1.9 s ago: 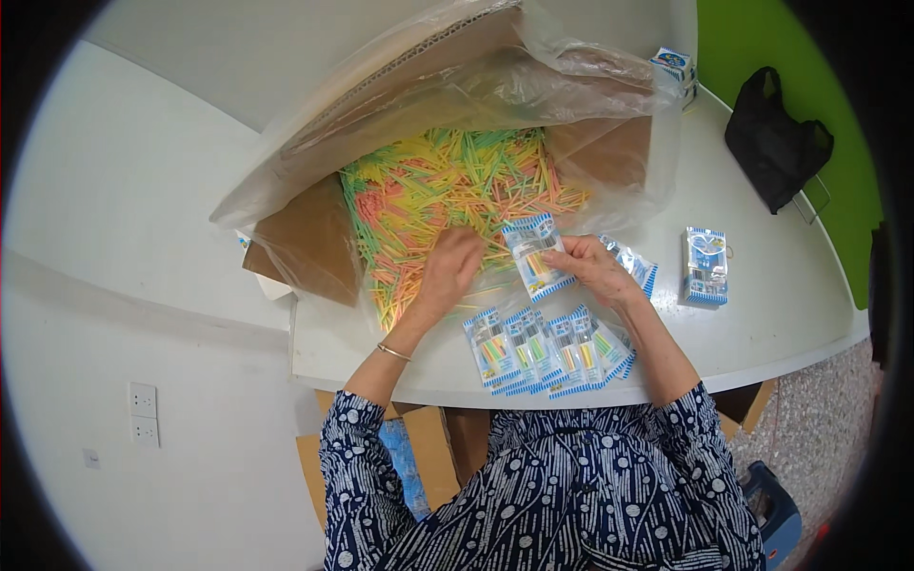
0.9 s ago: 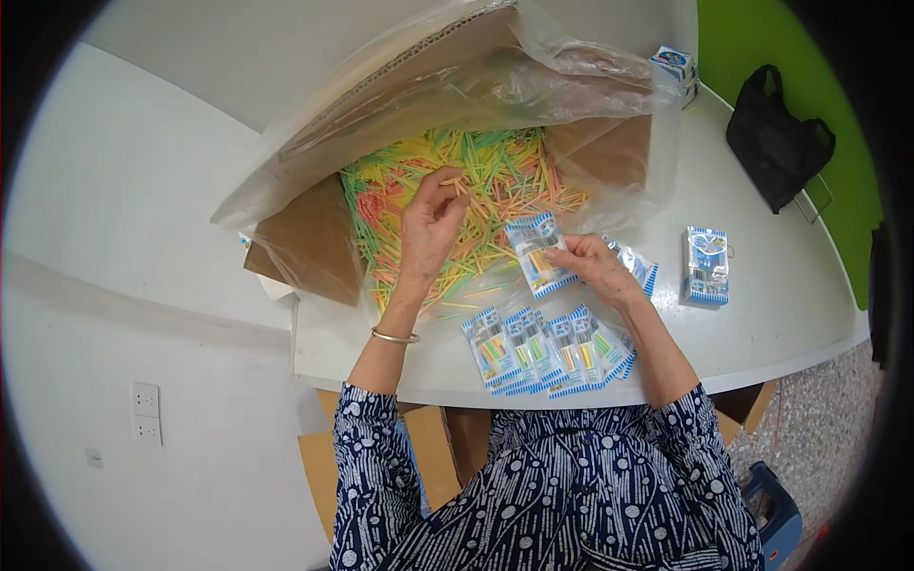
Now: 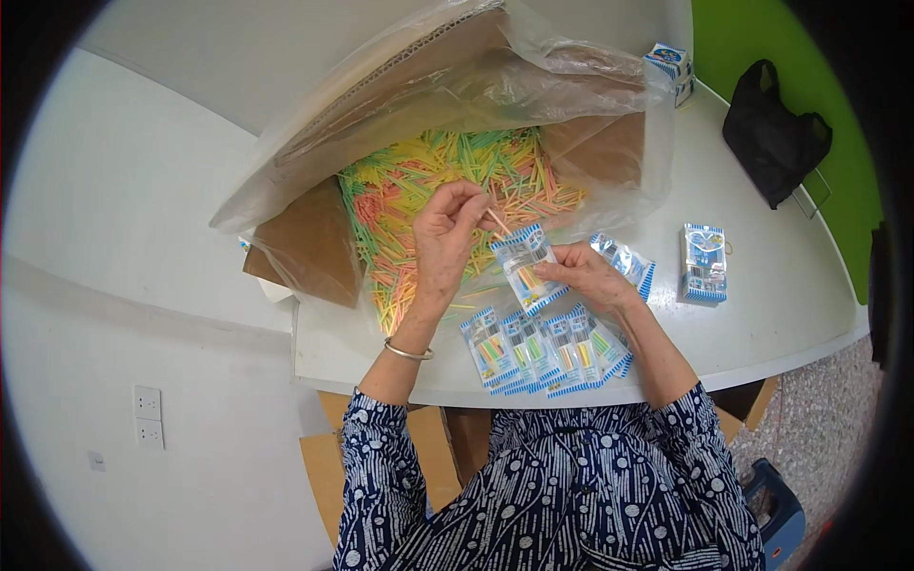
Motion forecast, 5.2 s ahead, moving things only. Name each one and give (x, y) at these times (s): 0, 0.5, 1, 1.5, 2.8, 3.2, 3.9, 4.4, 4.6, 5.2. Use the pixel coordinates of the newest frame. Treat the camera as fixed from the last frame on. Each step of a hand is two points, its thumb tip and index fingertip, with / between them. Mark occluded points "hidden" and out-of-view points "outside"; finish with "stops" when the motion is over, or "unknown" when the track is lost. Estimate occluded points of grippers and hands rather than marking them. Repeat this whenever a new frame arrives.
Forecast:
blue-striped clear pouch: (528, 268) (532, 267) (517, 295) (489, 350) (481, 357) stops
blue-striped clear pouch: (624, 264) (624, 264) (624, 264) (611, 265) (549, 305) (526, 294) (534, 265) (540, 258) (536, 244) (526, 184)
bunch of multicolored plastic sticks: hidden hidden hidden hidden hidden hidden hidden hidden (395, 178) (496, 220)
left hand: (486, 199)/(487, 191) (525, 247)/(526, 224) (517, 277)/(514, 244) (503, 325)/(498, 293) (539, 286)/(538, 275) (502, 267)/(501, 258) (426, 207)/(426, 186) (423, 197)/(418, 184) (408, 179)/(397, 176) (478, 194)/(491, 187)
right hand: (537, 270)/(525, 271) (539, 269)/(526, 269) (520, 312)/(526, 313) (627, 264)/(633, 256) (563, 290)/(566, 282) (545, 289)/(553, 289) (555, 264)/(560, 270) (556, 259)/(561, 269) (548, 248)/(547, 258) (520, 193)/(513, 189)

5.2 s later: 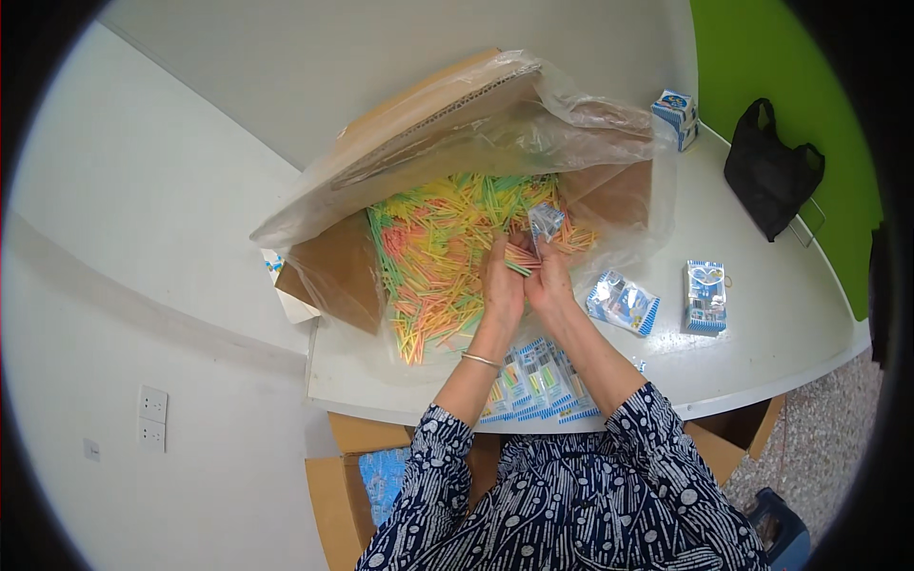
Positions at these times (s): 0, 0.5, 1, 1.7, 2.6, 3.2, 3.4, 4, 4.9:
blue-striped clear pouch: (544, 226) (537, 219) (547, 222) (548, 273) (558, 279) (555, 286) (554, 283) (566, 279) (567, 276)
bunch of multicolored plastic sticks: (514, 258) (492, 246) (477, 221) (497, 228) (519, 244) (546, 261) (554, 285) (569, 289) (569, 283)
left hand: (499, 233)/(511, 228) (490, 232)/(491, 227) (485, 221)/(483, 224) (471, 203)/(486, 206) (512, 230)/(526, 235) (525, 247)/(539, 238) (541, 260)/(540, 242) (529, 270)/(527, 247) (510, 280)/(518, 261)
right hand: (537, 234)/(530, 230) (539, 226)/(532, 220) (553, 227)/(546, 222) (561, 276)/(559, 288) (568, 283)/(563, 292) (566, 289)/(558, 290) (566, 284)/(556, 282) (568, 292)/(562, 291) (568, 283)/(560, 289)

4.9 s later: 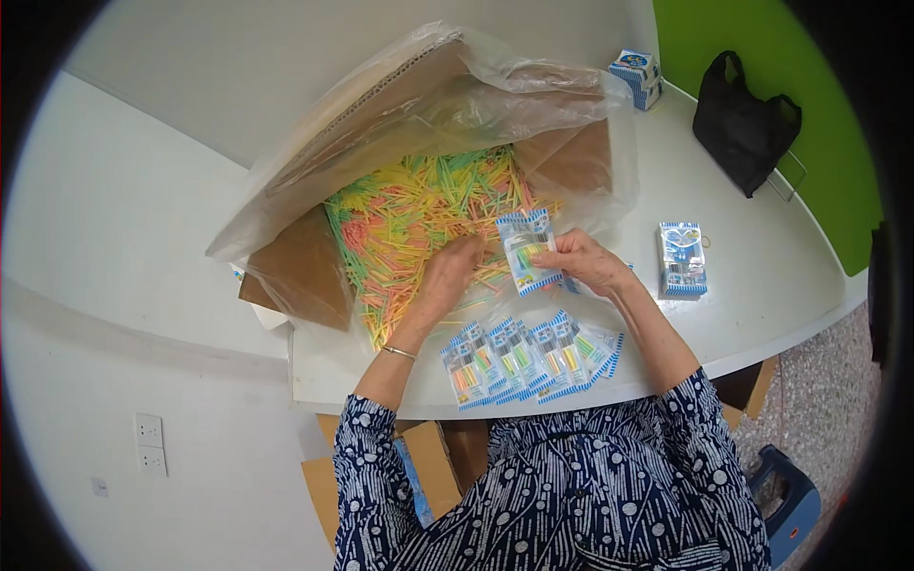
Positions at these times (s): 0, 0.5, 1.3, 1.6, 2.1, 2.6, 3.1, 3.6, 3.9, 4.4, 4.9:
blue-striped clear pouch: (530, 251) (513, 271) (507, 280) (468, 354) (474, 370) stops
blue-striped clear pouch: (604, 270) (604, 270) (604, 270) (604, 270) (587, 270) (567, 275) (529, 290) (509, 297) (509, 294) (517, 275) (518, 267)
bunch of multicolored plastic sticks: (531, 258) (515, 279) (511, 285) (470, 357) (471, 374) stops
left hand: (474, 260)/(480, 240) (487, 217)/(487, 206) (508, 261)/(509, 248) (468, 325)/(466, 310) (483, 331)/(474, 310) (554, 269)/(550, 265) (515, 265)/(511, 258) (496, 274)/(495, 270) (492, 275)/(493, 272) (397, 259)/(405, 236) (399, 251)/(406, 232)
right hand: (532, 258)/(525, 264) (518, 281)/(515, 287) (513, 297)/(516, 299) (582, 264)/(586, 252) (606, 263)/(609, 257) (602, 272)/(598, 264) (543, 266)/(547, 266) (523, 278)/(534, 282) (523, 280)/(537, 288) (539, 258)/(553, 270) (539, 252)/(550, 266)

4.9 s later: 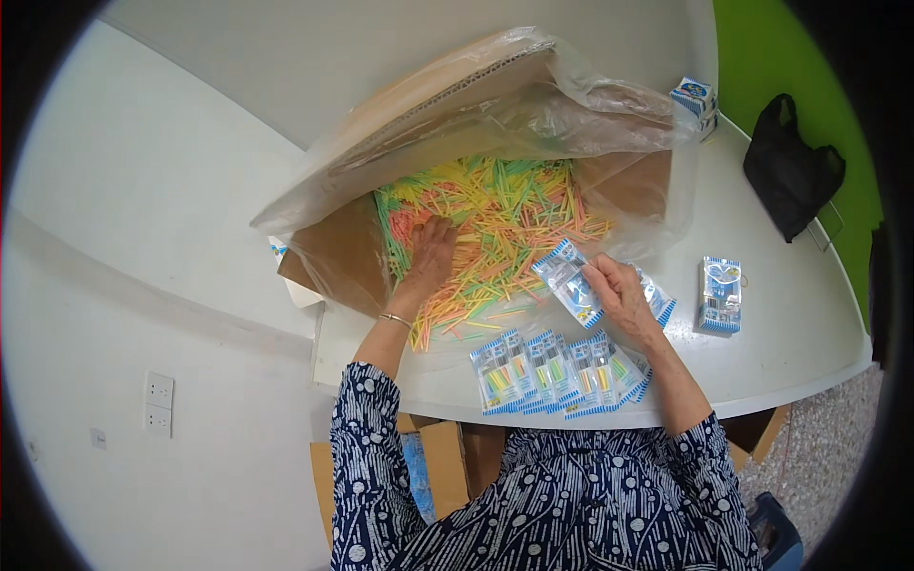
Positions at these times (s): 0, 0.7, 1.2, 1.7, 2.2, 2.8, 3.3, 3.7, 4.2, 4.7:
blue-striped clear pouch: (571, 283) (540, 220) (544, 220) (556, 241) (561, 261) (568, 283) (574, 283) (576, 288) (575, 288) (553, 261)
bunch of mostly yellow plastic sticks: hidden (506, 236) (508, 232) (487, 214) (495, 209) (524, 220) (516, 233) (520, 236) (521, 251) (554, 265)
left hand: (445, 248)/(455, 230) (513, 223)/(516, 216) (525, 227)/(528, 219) (501, 210)/(509, 208) (495, 189)/(510, 199) (534, 207)/(549, 221) (529, 220)/(541, 226) (534, 230)/(543, 236) (539, 245)/(553, 252) (490, 207)/(497, 199)
right hand: (588, 270)/(597, 285) (547, 228)/(532, 222) (553, 223)/(542, 218) (571, 228)/(564, 236) (574, 251)/(568, 263) (575, 270)/(568, 280) (577, 270)/(568, 281) (575, 273)/(568, 286) (574, 274)/(565, 281) (563, 248)/(551, 244)

